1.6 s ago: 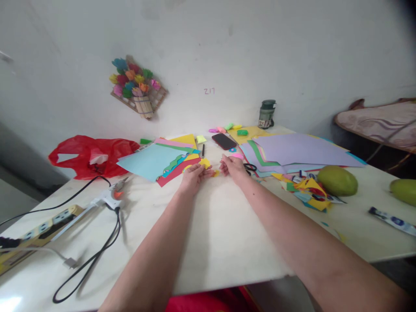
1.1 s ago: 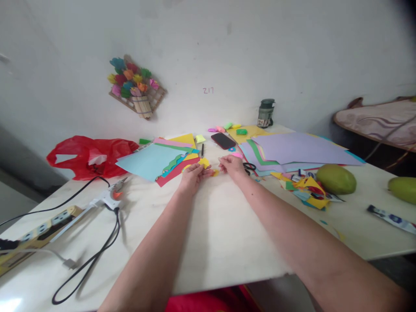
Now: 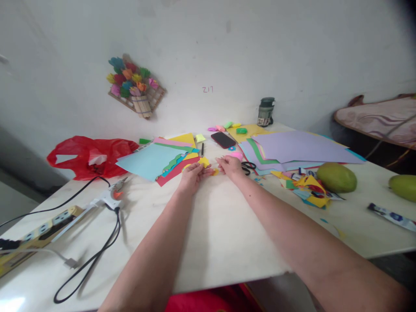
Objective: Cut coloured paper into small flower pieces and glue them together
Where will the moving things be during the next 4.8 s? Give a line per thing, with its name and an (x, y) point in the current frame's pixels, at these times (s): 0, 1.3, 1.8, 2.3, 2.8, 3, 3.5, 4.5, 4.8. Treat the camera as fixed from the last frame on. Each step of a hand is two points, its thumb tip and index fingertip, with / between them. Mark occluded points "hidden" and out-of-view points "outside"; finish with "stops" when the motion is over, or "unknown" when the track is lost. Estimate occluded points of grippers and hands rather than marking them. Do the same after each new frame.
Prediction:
right hand: (216, 159)/(219, 164) (216, 158)/(219, 164) (214, 158)/(218, 160) (209, 161)/(212, 161) (207, 162)/(208, 163) (207, 163)/(207, 163) (208, 164)/(208, 160) (206, 163)/(206, 163) (207, 162)/(206, 163)

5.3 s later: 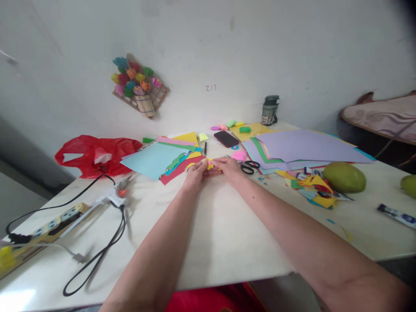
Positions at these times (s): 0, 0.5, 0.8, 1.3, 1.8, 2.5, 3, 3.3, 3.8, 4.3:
left hand: (210, 160)/(214, 165) (212, 163)/(212, 166) (211, 161)/(212, 165) (208, 160)/(210, 165) (209, 160)/(211, 165) (209, 160)/(211, 166) (209, 160)/(210, 165) (209, 161)/(210, 166) (207, 162)/(204, 164) (202, 160)/(199, 163)
right hand: (210, 161)/(211, 162) (210, 161)/(211, 165) (210, 163)/(210, 163) (211, 163)/(210, 159) (210, 163)/(208, 163) (211, 162)/(209, 163) (216, 158)/(214, 157) (221, 163)/(220, 164) (225, 170)/(225, 171) unknown

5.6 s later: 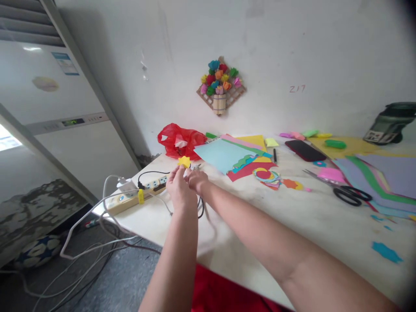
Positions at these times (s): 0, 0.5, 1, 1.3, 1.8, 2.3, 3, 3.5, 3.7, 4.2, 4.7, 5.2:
yellow paper flower: hidden (188, 133) (250, 151) (274, 167) (308, 169) (313, 173) (314, 167) (302, 166) (288, 161) (287, 170) hidden hidden
white hot glue gun: (190, 172) (208, 148) (291, 142) (318, 155) (330, 147) (325, 142) (329, 141) (358, 142) (373, 122) (384, 129) (388, 124) (352, 136)
right hand: (187, 183)/(187, 177) (209, 160)/(210, 150) (275, 151)/(280, 157) (301, 162)/(300, 164) (309, 159)/(307, 152) (302, 153)/(302, 143) (339, 147)/(306, 150) (330, 154)/(307, 156) (346, 139)/(328, 144) (354, 127)/(345, 133) (342, 129)/(337, 134) (329, 141)/(305, 141)

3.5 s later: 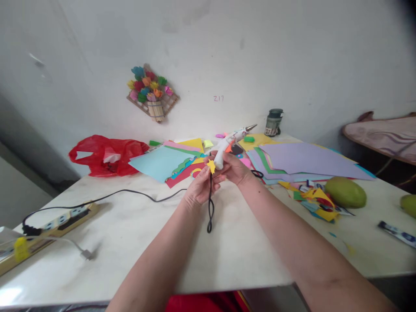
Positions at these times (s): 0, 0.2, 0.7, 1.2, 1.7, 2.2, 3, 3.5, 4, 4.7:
white hot glue gun: (229, 143) (234, 128) (247, 131) (241, 130) (227, 139) (217, 141) (239, 130) (240, 125) (241, 130) (233, 141)
left hand: (213, 167)/(218, 164) (203, 166)/(207, 165) (209, 170)/(206, 171) (200, 170)/(199, 170) (214, 159)/(213, 161) unknown
right hand: (222, 154)/(213, 156) (228, 141)/(225, 145) (237, 131)/(235, 135) (226, 134)/(227, 137) (220, 143)/(211, 144) (206, 150)/(211, 152) (235, 127)/(235, 135) (235, 131)/(234, 132) (231, 139)/(232, 140) (233, 145)/(232, 144)

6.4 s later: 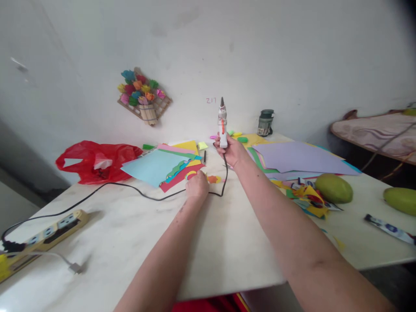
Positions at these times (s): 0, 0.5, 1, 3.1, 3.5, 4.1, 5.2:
yellow paper flower: hidden hidden (200, 181) (214, 186) (204, 184) hidden (201, 179)
white hot glue gun: (222, 121) (237, 120) (241, 123) (242, 125) (238, 133) (227, 130) (236, 126)
left hand: (203, 176)/(203, 176) (203, 181)/(203, 180) (201, 178)/(198, 179) (217, 187)/(212, 189) (203, 181)/(201, 182) (178, 168)/(177, 169) (202, 178)/(201, 179)
right hand: (223, 130)/(221, 134) (228, 131)/(231, 134) (236, 131)/(237, 135) (232, 132)/(233, 136) (239, 133)/(236, 136) (222, 145)/(224, 142) (235, 134)/(232, 140)

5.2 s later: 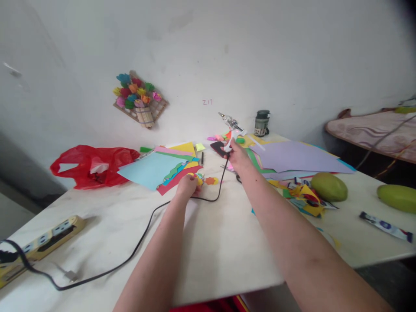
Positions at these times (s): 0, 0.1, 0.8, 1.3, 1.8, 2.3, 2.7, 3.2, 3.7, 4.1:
yellow paper flower: (199, 181) (199, 180) (197, 172) (203, 175) (201, 174) (203, 174) (204, 175) (202, 174) (195, 170) (197, 171)
white hot glue gun: (232, 127) (229, 128) (217, 152) (213, 158) (215, 157) (216, 159) (217, 159) (217, 158) (218, 161) (218, 165)
left hand: (199, 180)/(198, 181) (197, 174)/(195, 174) (197, 171)/(195, 173) (202, 173)/(200, 175) (202, 174)/(199, 178) (203, 175)/(202, 179) (205, 175)/(202, 180) (203, 175)/(202, 178) (197, 171)/(195, 175) (198, 172)/(196, 175)
right hand: (231, 136)/(228, 141) (228, 138)/(225, 142) (213, 161)/(216, 162) (203, 169)/(209, 167) (204, 170)/(208, 164) (205, 170)/(211, 167) (205, 170)/(211, 168) (206, 169)/(212, 167) (215, 168)/(222, 174) (214, 173)/(224, 180)

